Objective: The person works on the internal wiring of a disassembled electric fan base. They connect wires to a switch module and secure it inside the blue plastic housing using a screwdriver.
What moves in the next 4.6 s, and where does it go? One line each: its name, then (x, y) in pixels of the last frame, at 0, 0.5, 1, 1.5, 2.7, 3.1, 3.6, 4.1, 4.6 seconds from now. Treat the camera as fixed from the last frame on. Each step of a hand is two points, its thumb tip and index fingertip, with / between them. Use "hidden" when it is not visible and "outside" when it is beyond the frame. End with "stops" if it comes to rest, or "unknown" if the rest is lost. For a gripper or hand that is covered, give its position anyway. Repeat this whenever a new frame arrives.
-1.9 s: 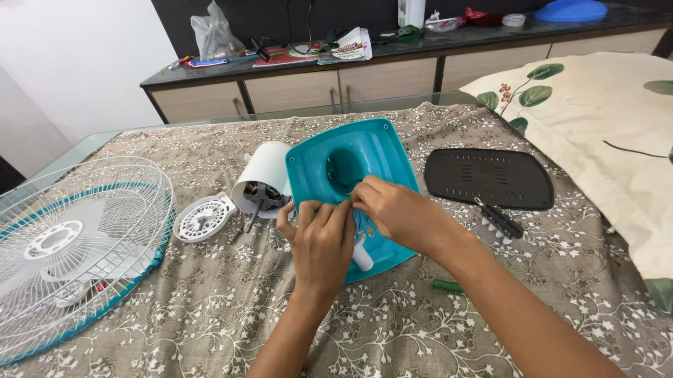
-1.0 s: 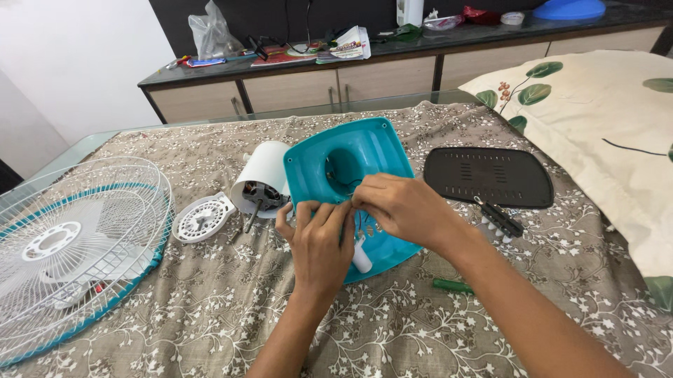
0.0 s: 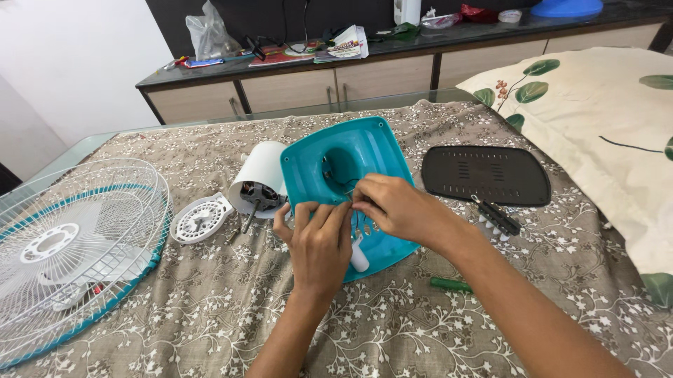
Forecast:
right hand: (355, 211)/(362, 204) (354, 208)/(363, 205) (366, 200)/(364, 195) (357, 207)/(363, 208) (364, 199)/(364, 192) (360, 201)/(360, 194) (356, 214)/(356, 205) (370, 182)/(372, 179) (356, 210)/(354, 204)

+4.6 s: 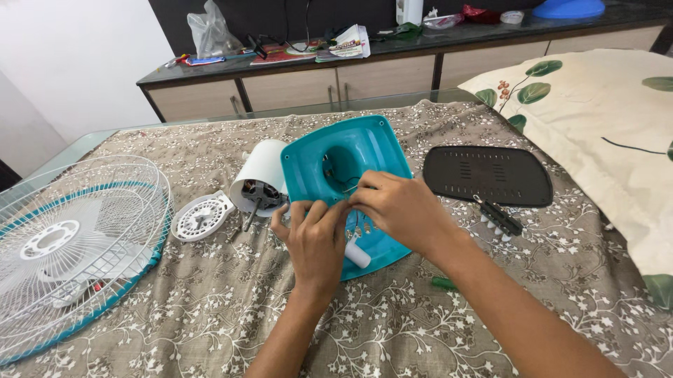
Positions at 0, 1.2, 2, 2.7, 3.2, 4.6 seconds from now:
right hand: (357, 209)/(356, 203) (361, 210)/(357, 205) (372, 205)/(378, 216) (358, 211)/(362, 203) (365, 207)/(365, 215) (367, 193)/(368, 200)

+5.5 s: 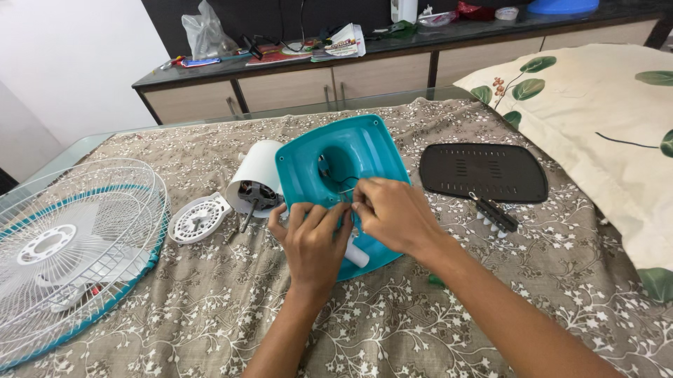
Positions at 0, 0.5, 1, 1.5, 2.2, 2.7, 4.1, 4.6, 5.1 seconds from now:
right hand: (360, 207)/(364, 205) (369, 199)/(368, 203) (365, 203)/(364, 210) (350, 214)/(342, 202) (358, 210)/(359, 218) (370, 212)/(364, 197) (354, 209)/(359, 208) (370, 202)/(368, 209) (352, 212)/(353, 200)

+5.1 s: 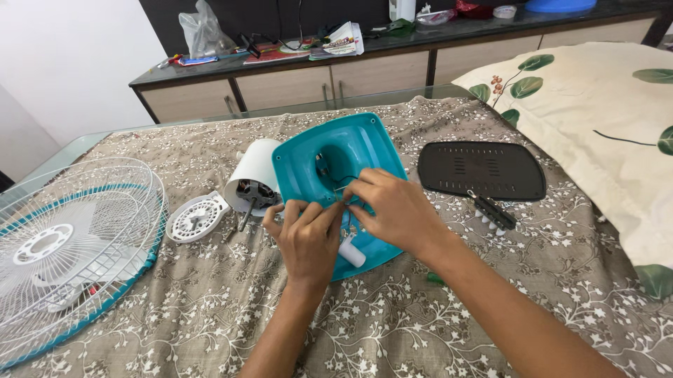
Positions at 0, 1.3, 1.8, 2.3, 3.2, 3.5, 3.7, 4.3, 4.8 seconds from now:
white cylindrical capacitor with leads: (352, 254) (352, 254) (345, 256) (350, 254) hidden hidden hidden (323, 256) (329, 257)
left hand: (341, 210)/(341, 204) (352, 216)/(330, 182) (324, 221)/(311, 212) (315, 224)/(313, 222) (375, 230)/(380, 227) (384, 242)/(386, 237) (387, 246)/(383, 242) (385, 266)/(395, 255) (396, 273)/(408, 260)
right hand: (350, 210)/(351, 198) (376, 188)/(379, 193) (358, 207)/(365, 206) (403, 240)/(408, 233) (403, 241)/(400, 221) (400, 248)/(397, 232) (399, 247)/(402, 236) (411, 254)/(407, 253) (417, 255)/(425, 261)

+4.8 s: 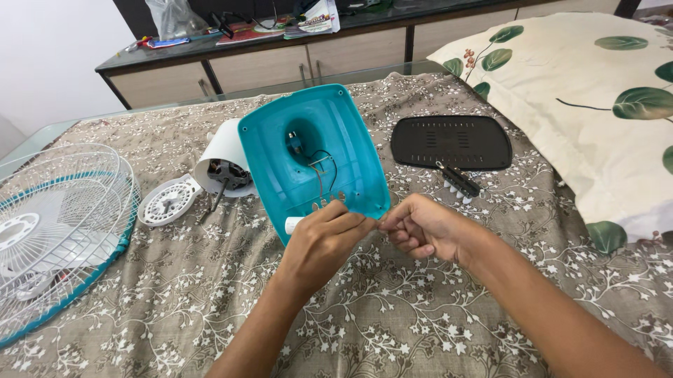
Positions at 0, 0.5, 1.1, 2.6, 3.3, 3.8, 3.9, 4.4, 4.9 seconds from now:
white cylindrical capacitor with leads: (296, 226) (267, 229) (274, 232) (273, 227) (277, 222) (270, 227) (271, 227) (276, 227) (277, 226)
left hand: (362, 238)/(372, 225) (344, 211)/(342, 204) (356, 216)/(353, 207) (351, 214)/(351, 205) (347, 223)/(358, 212) (352, 211)/(348, 202) (354, 214)/(349, 205) (355, 218)/(355, 211) (349, 223)/(358, 213)
right hand: (385, 223)/(393, 227) (389, 211)/(394, 217) (365, 217)/(367, 206) (365, 214)/(362, 199) (370, 213)/(373, 224) (370, 214)/(369, 193) (368, 213)/(367, 196) (372, 218)/(374, 215) (373, 214)/(385, 223)

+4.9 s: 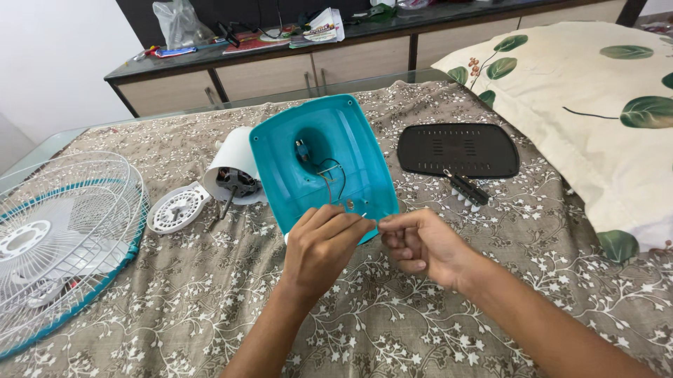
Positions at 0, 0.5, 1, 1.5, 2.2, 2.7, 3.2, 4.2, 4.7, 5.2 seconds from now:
white cylindrical capacitor with leads: (287, 238) (336, 269) (341, 274) hidden hidden hidden hidden hidden hidden hidden
left hand: (359, 235)/(367, 225) (356, 219)/(354, 213) (371, 230)/(371, 223) (366, 226)/(364, 227) (360, 230)/(360, 224) (358, 228)/(360, 222) (362, 232)/(365, 228) (363, 229)/(361, 226) (359, 239)/(369, 229) (356, 226)/(355, 220)
right hand: (382, 225)/(395, 234) (371, 228)/(369, 204) (380, 226)/(381, 214) (379, 229)/(383, 222) (389, 221)/(392, 227) (373, 233)/(372, 219) (379, 224)/(383, 229) (378, 232)/(373, 221) (379, 228)/(378, 232) (394, 205)/(395, 207)

